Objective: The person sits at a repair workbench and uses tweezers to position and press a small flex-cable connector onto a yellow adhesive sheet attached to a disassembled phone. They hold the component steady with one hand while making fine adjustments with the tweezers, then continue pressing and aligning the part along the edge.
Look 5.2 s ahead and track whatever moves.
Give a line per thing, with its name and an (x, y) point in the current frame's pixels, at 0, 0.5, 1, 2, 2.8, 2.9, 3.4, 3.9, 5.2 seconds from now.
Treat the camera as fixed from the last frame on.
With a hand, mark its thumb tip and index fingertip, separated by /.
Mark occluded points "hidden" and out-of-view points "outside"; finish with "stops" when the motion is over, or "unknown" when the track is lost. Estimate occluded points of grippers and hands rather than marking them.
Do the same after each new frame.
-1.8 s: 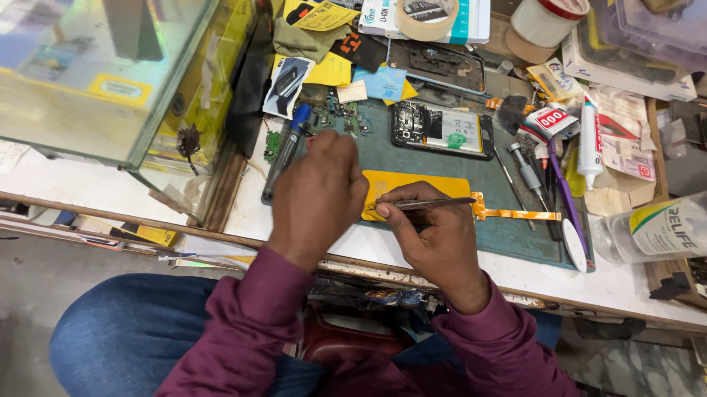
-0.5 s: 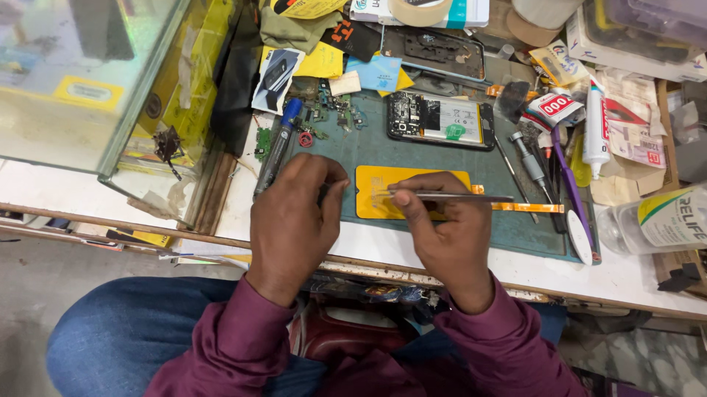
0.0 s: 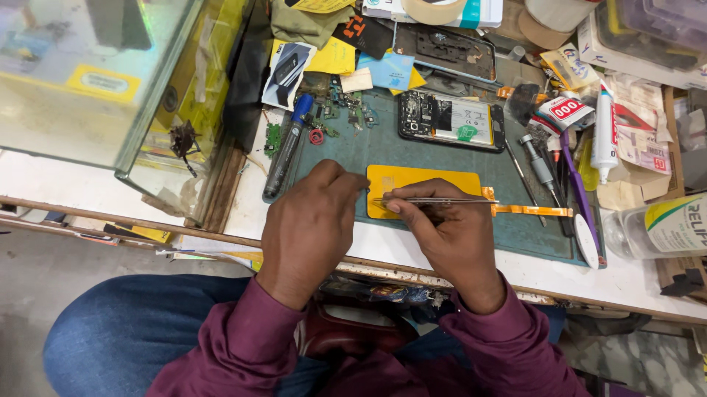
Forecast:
left hand: (354, 196)/(362, 186) (345, 200)/(364, 185) (345, 202)/(365, 186) stops
right hand: (397, 203)/(396, 195) (390, 206)/(389, 199) (393, 205)/(390, 203) (386, 211)/(386, 205) stops

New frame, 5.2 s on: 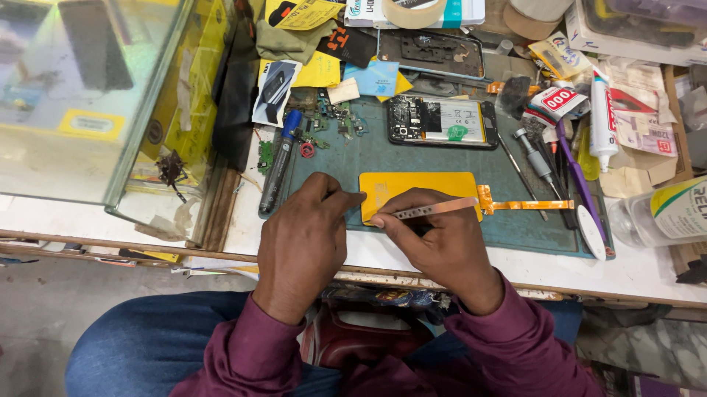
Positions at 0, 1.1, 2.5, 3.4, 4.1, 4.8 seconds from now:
metal tweezers: (424, 211) (445, 250) (445, 220) (448, 214) (438, 215) (498, 257)
left hand: (339, 215)/(359, 197) (357, 211)/(359, 199) (356, 211)/(362, 193) (355, 213)/(359, 192) (348, 213)/(359, 193) (358, 216)/(367, 198)
right hand: (379, 220)/(386, 213) (400, 244)/(415, 237) (410, 227)/(418, 199) (418, 234)/(402, 180) (418, 237)/(395, 179) (456, 232)/(447, 201)

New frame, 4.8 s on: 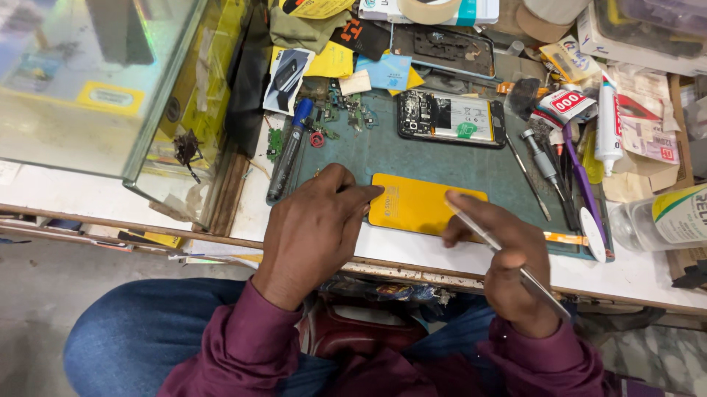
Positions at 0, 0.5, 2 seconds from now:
metal tweezers: (503, 254) (471, 256) (460, 263)
right hand: (463, 228)/(455, 197) (427, 241)/(417, 223) (425, 256)/(435, 248)

